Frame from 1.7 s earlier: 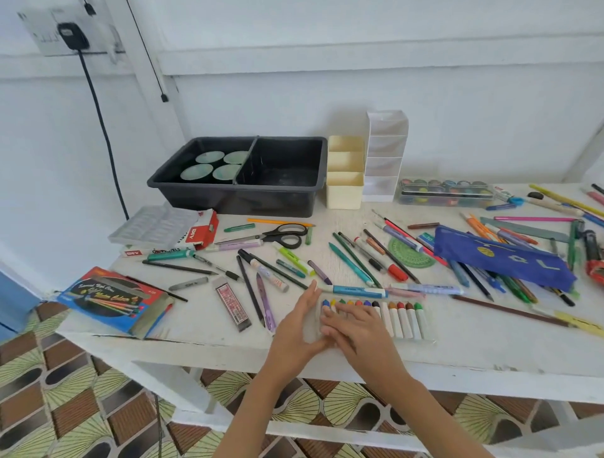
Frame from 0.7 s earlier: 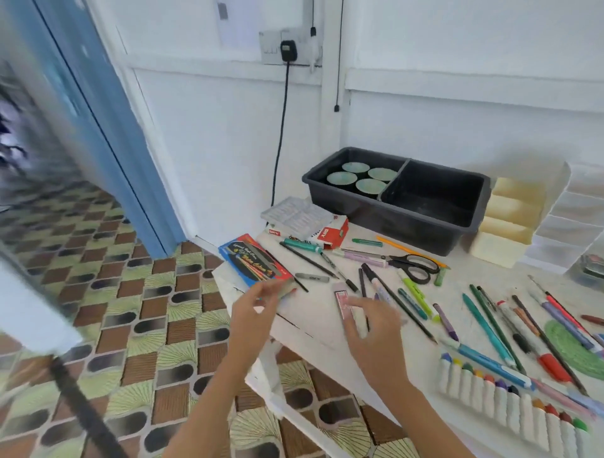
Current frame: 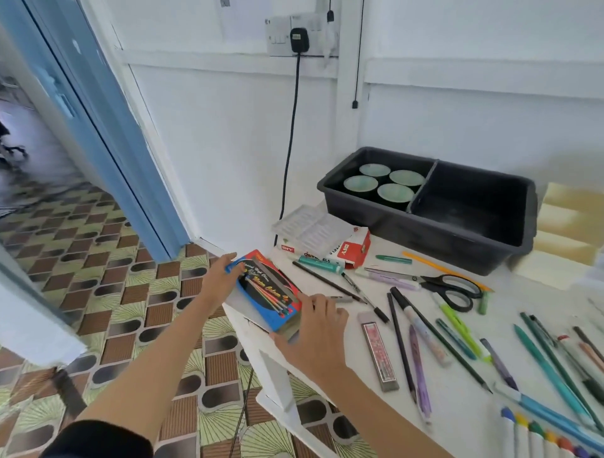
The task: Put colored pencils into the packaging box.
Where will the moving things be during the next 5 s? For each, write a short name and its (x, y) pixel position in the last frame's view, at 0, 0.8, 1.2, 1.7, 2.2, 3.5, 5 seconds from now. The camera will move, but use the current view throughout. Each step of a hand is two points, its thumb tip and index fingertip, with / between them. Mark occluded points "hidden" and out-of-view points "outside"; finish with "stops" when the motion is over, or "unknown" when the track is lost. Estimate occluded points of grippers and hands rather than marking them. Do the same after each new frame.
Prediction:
blue and red water colour box: (267, 289) (349, 291) (433, 340) (441, 355) (404, 356) (452, 392) (526, 421)
tray of paint tubes: (552, 442) (552, 442) (552, 442) (552, 442) outside outside hidden
left hand: (242, 264)/(236, 255) (303, 256)/(305, 270) (464, 407)/(470, 304) (499, 433)/(508, 345) (462, 441)/(468, 350) outside/(532, 385) outside
right hand: (271, 334)/(300, 301) (372, 335)/(388, 274) (474, 393)/(501, 321) outside/(585, 385) outside/(562, 424) outside/(575, 445) outside

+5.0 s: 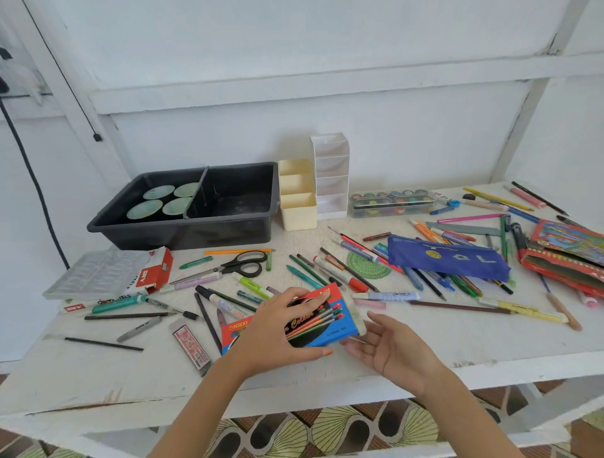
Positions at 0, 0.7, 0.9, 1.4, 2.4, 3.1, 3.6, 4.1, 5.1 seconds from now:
blue and red water colour box: (291, 325) (298, 325) (295, 326) (311, 335) (316, 339) (321, 342) (358, 330) (414, 212) (408, 208)
left hand: (330, 348)/(328, 292) (335, 351)/(331, 293) (335, 352)/(331, 294) (356, 351)/(345, 300) (363, 352)/(357, 311) (366, 362)/(351, 302) (350, 363)/(337, 307) (397, 233)/(393, 195) (400, 226)/(394, 195)
right hand: (365, 315)/(353, 321) (362, 314)/(351, 305) (361, 316)/(350, 310) (372, 320)/(368, 311) (372, 331)/(371, 301) (366, 369)/(350, 312) (382, 354)/(374, 294) (429, 234)/(431, 193) (423, 223)/(426, 189)

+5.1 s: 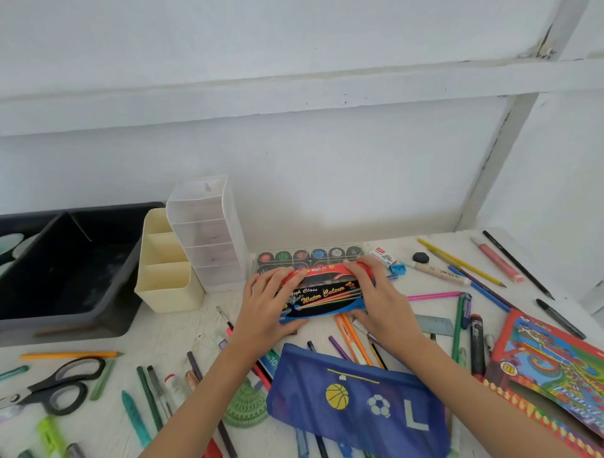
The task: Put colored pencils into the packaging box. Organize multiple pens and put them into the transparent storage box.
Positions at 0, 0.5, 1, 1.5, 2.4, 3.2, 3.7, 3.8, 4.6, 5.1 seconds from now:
blue and red water colour box: (321, 292) (326, 286) (320, 284) (315, 311) (304, 304) stops
left hand: (309, 316)/(301, 270) (307, 309)/(305, 264) (296, 308)/(298, 268) (302, 332)/(294, 289) (289, 318)/(284, 294) (356, 448)/(375, 447) outside outside outside outside
right hand: (345, 309)/(347, 264) (353, 307)/(356, 261) (356, 304)/(344, 263) (349, 312)/(345, 287) (341, 320)/(331, 291) outside outside outside outside outside

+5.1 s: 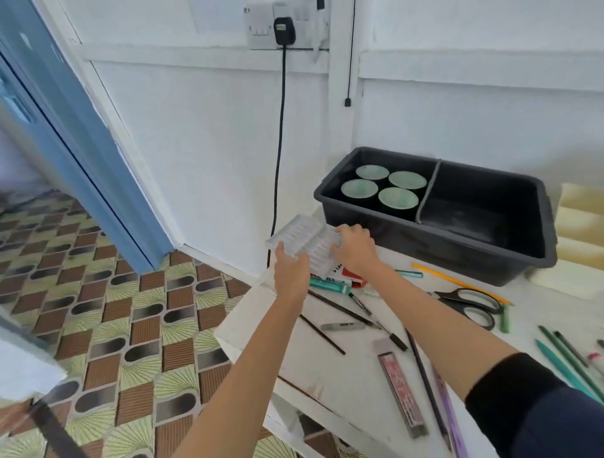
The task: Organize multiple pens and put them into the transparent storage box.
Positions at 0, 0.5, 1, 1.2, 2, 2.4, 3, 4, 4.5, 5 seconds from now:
clear plastic slotted tray: (307, 242) (307, 248) (420, 320) (498, 388) outside outside outside outside stops
purple oil pastel: (535, 384) (535, 384) (535, 384) (535, 384) (535, 384) (535, 384) (535, 384) (546, 367) outside outside
left hand: (301, 254)/(280, 239) (300, 256)/(275, 240) (396, 317)/(381, 290) (465, 367)/(461, 353) outside outside outside (550, 363)/(540, 353) outside outside
right hand: (334, 244)/(338, 230) (326, 247)/(328, 241) (474, 311)/(464, 295) (583, 397)/(569, 373) outside outside outside outside outside outside

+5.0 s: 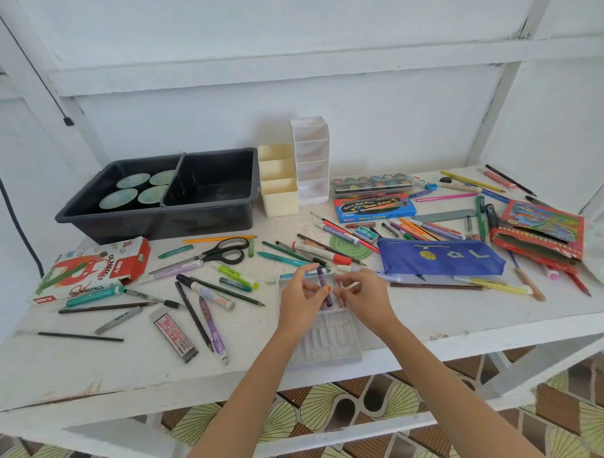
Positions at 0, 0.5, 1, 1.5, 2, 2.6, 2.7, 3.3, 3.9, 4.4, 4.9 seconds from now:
purple oil pastel: (325, 287) (336, 287) (335, 295) (331, 292) stops
peach oil pastel: (315, 245) (315, 245) (315, 245) (315, 245) (313, 244) (292, 234) (289, 236) (289, 247) (324, 286) (325, 293) (325, 292)
green oil pastel: (251, 247) (251, 247) (251, 247) (251, 247) (251, 247) (250, 246) (251, 247) (254, 253) (306, 281) (319, 296) (319, 295)
left hand: (326, 285)/(319, 263) (342, 286)/(333, 263) (334, 289)/(335, 270) (313, 275)/(312, 257) (279, 268)/(284, 251) (257, 250)/(251, 229) (257, 254)/(252, 228) (261, 261)/(263, 234) (317, 296)/(311, 254) (327, 309)/(323, 283) (324, 304)/(319, 282)
right hand: (334, 289)/(334, 277) (343, 288)/(336, 276) (341, 287)/(336, 277) (337, 270)/(333, 265) (312, 242)/(317, 246) (291, 241)/(292, 228) (287, 244)/(288, 229) (284, 259)/(288, 240) (323, 293)/(319, 266) (325, 295)/(321, 273) (330, 303)/(321, 290)

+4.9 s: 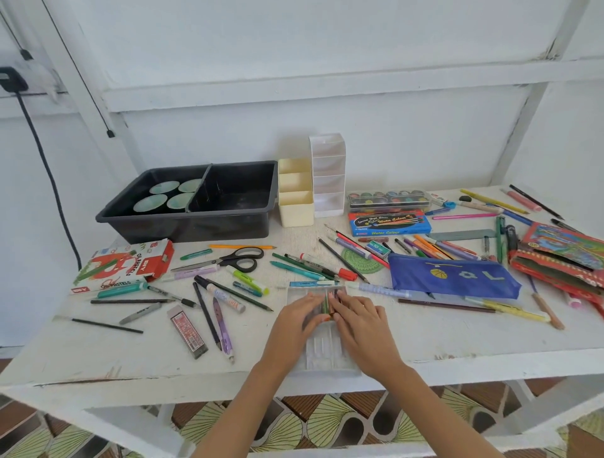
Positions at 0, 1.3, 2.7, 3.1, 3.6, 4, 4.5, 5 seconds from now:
grey oil pastel: (141, 314) (141, 314) hidden (235, 287) (284, 283) (300, 299) (308, 297) hidden
dark teal oil pastel: (247, 289) (247, 289) (245, 277) (293, 272) (319, 300) stops
left hand: (329, 314)/(327, 292) (280, 321)/(283, 302) (163, 301)/(160, 292) (233, 268)/(234, 268) (293, 284)/(295, 277) (302, 299)/(306, 286) (308, 302)/(316, 290) (307, 300)/(315, 283)
right hand: (335, 314)/(328, 301) (335, 314)/(335, 305) (237, 279)/(236, 266) (292, 262)/(296, 255) (321, 311)/(317, 305) (312, 303)/(314, 304) (325, 303)/(320, 299) (323, 304)/(318, 295)

